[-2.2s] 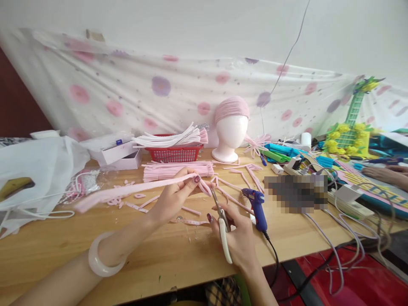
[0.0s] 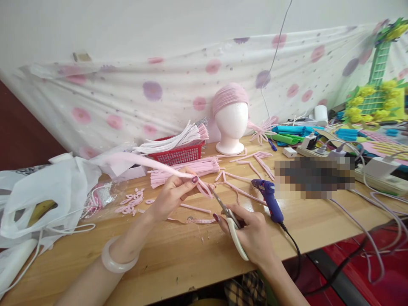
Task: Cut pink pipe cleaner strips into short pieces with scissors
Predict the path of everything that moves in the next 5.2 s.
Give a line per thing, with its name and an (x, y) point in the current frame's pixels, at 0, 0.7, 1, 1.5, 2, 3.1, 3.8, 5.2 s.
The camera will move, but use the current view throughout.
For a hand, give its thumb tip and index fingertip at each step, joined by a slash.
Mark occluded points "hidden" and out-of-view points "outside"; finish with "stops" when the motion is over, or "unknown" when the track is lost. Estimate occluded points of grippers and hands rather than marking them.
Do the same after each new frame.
white-handled scissors: (229, 218) (226, 209) (223, 201) (224, 198) (212, 205) (228, 210) (232, 212) (223, 218)
pink pipe cleaner with looped end: (159, 166) (134, 136) (127, 161) (137, 170) (191, 213) (191, 195) (175, 197) (175, 197)
pink pipe cleaner with looped end: (244, 194) (244, 194) (244, 194) (244, 194) (244, 194) (244, 194) (243, 191) (202, 227)
left hand: (200, 179)/(196, 184) (158, 171)/(157, 172) (136, 185)/(134, 187) (153, 190)/(154, 190) (168, 197)/(174, 199) (161, 186)/(163, 188) (229, 176)/(225, 173) (202, 192)/(198, 184)
right hand: (219, 218)/(225, 222) (221, 209)/(225, 196) (220, 204)/(224, 189) (234, 198)/(227, 197) (201, 212)/(204, 201) (209, 219)/(219, 207) (222, 217)/(224, 210) (203, 224)/(214, 214)

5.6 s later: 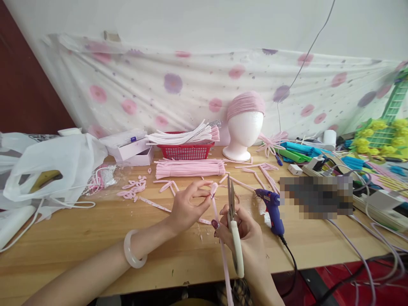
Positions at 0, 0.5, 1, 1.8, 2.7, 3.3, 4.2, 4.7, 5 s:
white-handled scissors: (233, 222) (238, 213) (233, 215) (232, 217) (235, 217) (228, 221) (235, 223) stops
pink pipe cleaner with looped end: (221, 238) (202, 221) (173, 235) (184, 248) (179, 246) (184, 246) (181, 249) (201, 253) (201, 253)
left hand: (209, 196)/(210, 182) (208, 186)/(206, 184) (217, 208)/(217, 216) (219, 209)/(218, 221) (217, 203)/(218, 212) (220, 208)/(217, 212) (219, 208)/(216, 210) (217, 207)/(207, 210) (218, 215)/(207, 216)
right hand: (211, 222)/(222, 215) (221, 216)/(225, 207) (229, 215)/(228, 207) (226, 217)/(227, 215) (225, 217)/(227, 215) (220, 223)/(219, 215) (225, 221)/(226, 219) (223, 222)/(223, 218) (222, 226)/(222, 224)

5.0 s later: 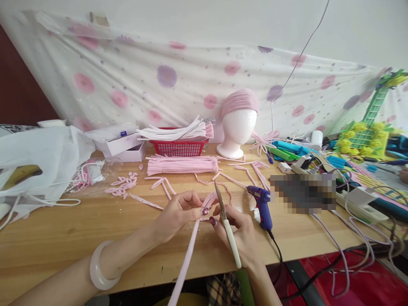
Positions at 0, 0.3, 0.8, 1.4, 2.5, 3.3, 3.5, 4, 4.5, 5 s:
white-handled scissors: (224, 218) (224, 218) (223, 219) (230, 214) (217, 213) (216, 213) (216, 211) (221, 215) (217, 213) (217, 213)
pink pipe cleaner with looped end: (189, 251) (189, 251) (187, 253) (167, 247) (160, 191) (155, 190) (153, 191) (153, 189) (153, 199) (152, 202)
left hand: (209, 212)/(198, 213) (208, 212)/(197, 212) (209, 214)/(197, 213) (209, 207)/(201, 210) (198, 199)/(194, 199) (194, 199)/(193, 198) (193, 199)/(191, 199) (193, 200)/(191, 197) (196, 200)/(194, 199) (196, 201)/(194, 200)
right hand: (213, 223)/(213, 221) (212, 223)/(211, 220) (215, 225)/(212, 221) (214, 216)/(217, 212) (216, 218)/(215, 204) (215, 218)/(214, 210) (215, 217)/(215, 209) (218, 220)/(218, 206) (215, 221)/(215, 209) (215, 219)/(215, 209)

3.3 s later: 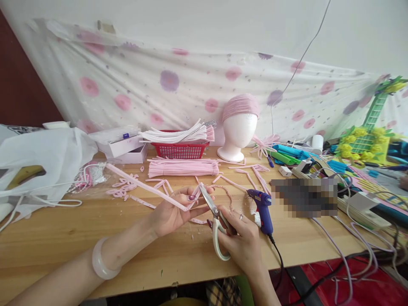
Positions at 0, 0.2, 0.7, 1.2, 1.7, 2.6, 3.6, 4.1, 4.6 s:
pink pipe cleaner with looped end: (156, 192) (155, 193) (155, 191) (154, 201) (154, 204) (151, 201) (151, 227) (148, 208) (164, 218)
right hand: (215, 221)/(214, 213) (216, 220)/(215, 212) (218, 223)/(219, 209) (216, 224)/(215, 212) (216, 222)/(215, 212) (223, 223)/(221, 207) (218, 220)/(217, 211) (219, 220)/(217, 210) (219, 220)/(218, 208)

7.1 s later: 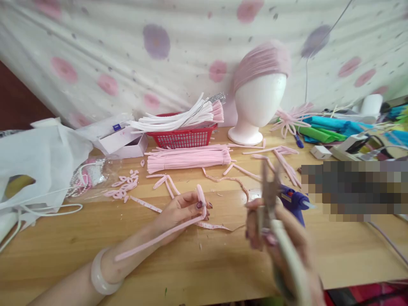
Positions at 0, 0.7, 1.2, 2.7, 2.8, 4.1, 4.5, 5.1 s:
white-handled scissors: hidden (220, 231) (219, 229) (222, 223) (223, 222) (231, 223) (233, 235) (231, 243)
pink pipe cleaner with looped end: (171, 232) (163, 238) (164, 238) (141, 257) (141, 257) (158, 258) (135, 266) (150, 280)
left hand: (204, 206)/(205, 205) (204, 210)/(205, 208) (203, 210)/(206, 207) (203, 210)/(192, 212) (203, 212)/(192, 213) (201, 213)/(201, 210) (200, 219)/(191, 221) (200, 228)/(189, 225)

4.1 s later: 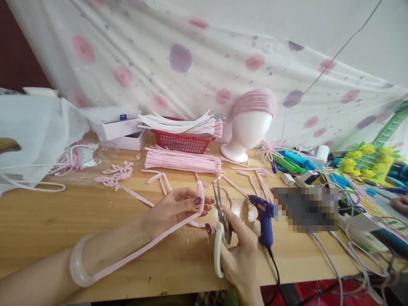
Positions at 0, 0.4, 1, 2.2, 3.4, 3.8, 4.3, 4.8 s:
white-handled scissors: (221, 218) (222, 228) (222, 232) (221, 229) (232, 222) (222, 225) (216, 223) (216, 221)
pink pipe cleaner with looped end: (159, 238) (141, 240) (154, 253) (155, 248) (151, 256) (144, 223) (145, 237) (146, 243)
left hand: (202, 203)/(201, 203) (201, 208)/(193, 209) (201, 215)/(190, 212) (201, 211)/(192, 209) (203, 210)/(193, 211) (204, 203)/(194, 206) (204, 201)/(197, 205) (203, 201)/(197, 203)
right hand: (214, 227)/(217, 209) (211, 240)/(209, 227) (218, 247)/(208, 239) (209, 243)/(208, 236) (220, 224)/(223, 206) (214, 230)/(216, 217) (210, 230)/(211, 219) (211, 227)/(211, 220)

